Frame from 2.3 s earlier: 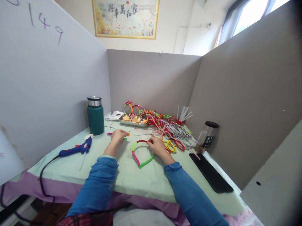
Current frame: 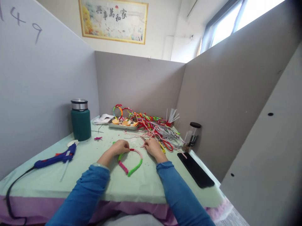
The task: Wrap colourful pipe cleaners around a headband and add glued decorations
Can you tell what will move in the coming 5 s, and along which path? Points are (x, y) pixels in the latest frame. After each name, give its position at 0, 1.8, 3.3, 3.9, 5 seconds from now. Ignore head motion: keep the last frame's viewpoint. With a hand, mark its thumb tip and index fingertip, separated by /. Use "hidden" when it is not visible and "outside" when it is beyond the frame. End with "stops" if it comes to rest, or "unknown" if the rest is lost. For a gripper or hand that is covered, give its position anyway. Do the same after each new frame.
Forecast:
pale pink pipe cleaner: (145, 138) (145, 138) (153, 134) (151, 135) (156, 132)
left hand: (129, 150)/(128, 150) (116, 143)/(117, 140) (127, 142)/(127, 146) (131, 150)/(131, 150) (130, 151)/(131, 150)
right hand: (145, 145)/(145, 145) (144, 145)/(143, 145) (162, 137)/(161, 138) (158, 139)/(156, 138) (168, 130)/(166, 129)

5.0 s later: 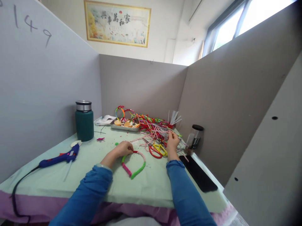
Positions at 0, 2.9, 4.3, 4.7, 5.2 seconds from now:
pale pink pipe cleaner: (158, 134) (146, 136) stops
left hand: (132, 152)/(133, 152) (132, 144)/(132, 147) (138, 149)/(138, 151) stops
right hand: (170, 132)/(167, 131) (175, 136)/(177, 137) (148, 125)/(149, 125) (150, 124)/(150, 125) (148, 122)/(148, 124)

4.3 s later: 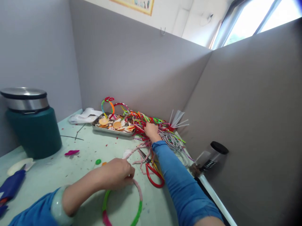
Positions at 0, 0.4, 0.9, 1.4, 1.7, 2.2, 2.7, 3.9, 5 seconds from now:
pink, green and red wrapped headband: (123, 204) (123, 201) (124, 200) (123, 202) (123, 203) (122, 216) (123, 221) stops
long lilac pipe cleaner: hidden hidden (143, 123) (156, 106) (159, 104) (168, 109) (147, 164) (151, 149) (157, 157)
left hand: (130, 181)/(130, 182) (131, 182)/(130, 180) (133, 184)/(131, 181) (134, 188)/(132, 185) (134, 191)/(134, 187) (134, 183)/(135, 185) (141, 182)/(142, 179) (134, 169)/(132, 174) (140, 185)/(138, 185)
right hand: (145, 128)/(146, 128) (147, 127)/(148, 127) (146, 125)/(146, 127) (159, 103)/(158, 107) (160, 103)/(160, 106) (173, 109)/(169, 109) (152, 167)/(144, 162) (144, 165)/(143, 168) (158, 162)/(156, 163)

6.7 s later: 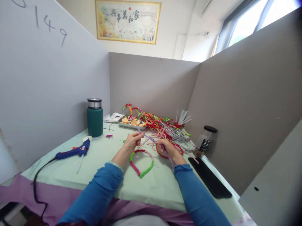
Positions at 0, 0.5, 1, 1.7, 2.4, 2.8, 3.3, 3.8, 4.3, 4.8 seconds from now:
long lilac pipe cleaner: (156, 142) (159, 140) (160, 131) (160, 134) (157, 139) (155, 140) (156, 140) (158, 138) (161, 134) (162, 137)
red and yellow scissors: (176, 148) (176, 148) (175, 146) (173, 145) (173, 137) (180, 136) (154, 147) stops
left hand: (145, 135)/(144, 135) (144, 136)/(142, 137) (143, 137)/(140, 137) (143, 139)/(142, 136) (140, 135)/(139, 136) (137, 132)/(137, 133) (141, 132)/(139, 133) (144, 134)/(142, 135) (145, 135)/(147, 129) (145, 134)/(146, 133)
right hand: (158, 143)/(161, 148) (161, 140)/(165, 145) (168, 136)/(167, 138) (173, 147)/(174, 143) (172, 132)/(168, 132) (179, 130)/(175, 129) (151, 145)/(150, 149) (148, 143)/(149, 149) (153, 140)/(150, 153) (151, 140)/(150, 149)

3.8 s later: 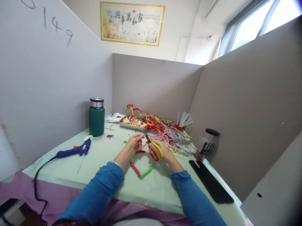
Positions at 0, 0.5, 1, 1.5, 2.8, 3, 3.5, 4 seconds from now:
red and yellow scissors: (153, 148) (155, 148) (155, 147) (154, 147) (161, 147) (162, 146) (166, 148) (172, 150)
left hand: (145, 135)/(143, 136) (146, 136)/(148, 130) (146, 135)/(147, 134) (147, 136)/(146, 137) (149, 140)/(147, 141) (147, 138)/(146, 139) (150, 140)/(147, 142) (150, 142)/(147, 145)
right hand: (149, 144)/(149, 150) (154, 141)/(151, 154) (152, 142)/(151, 151) (149, 145)/(149, 146) unknown

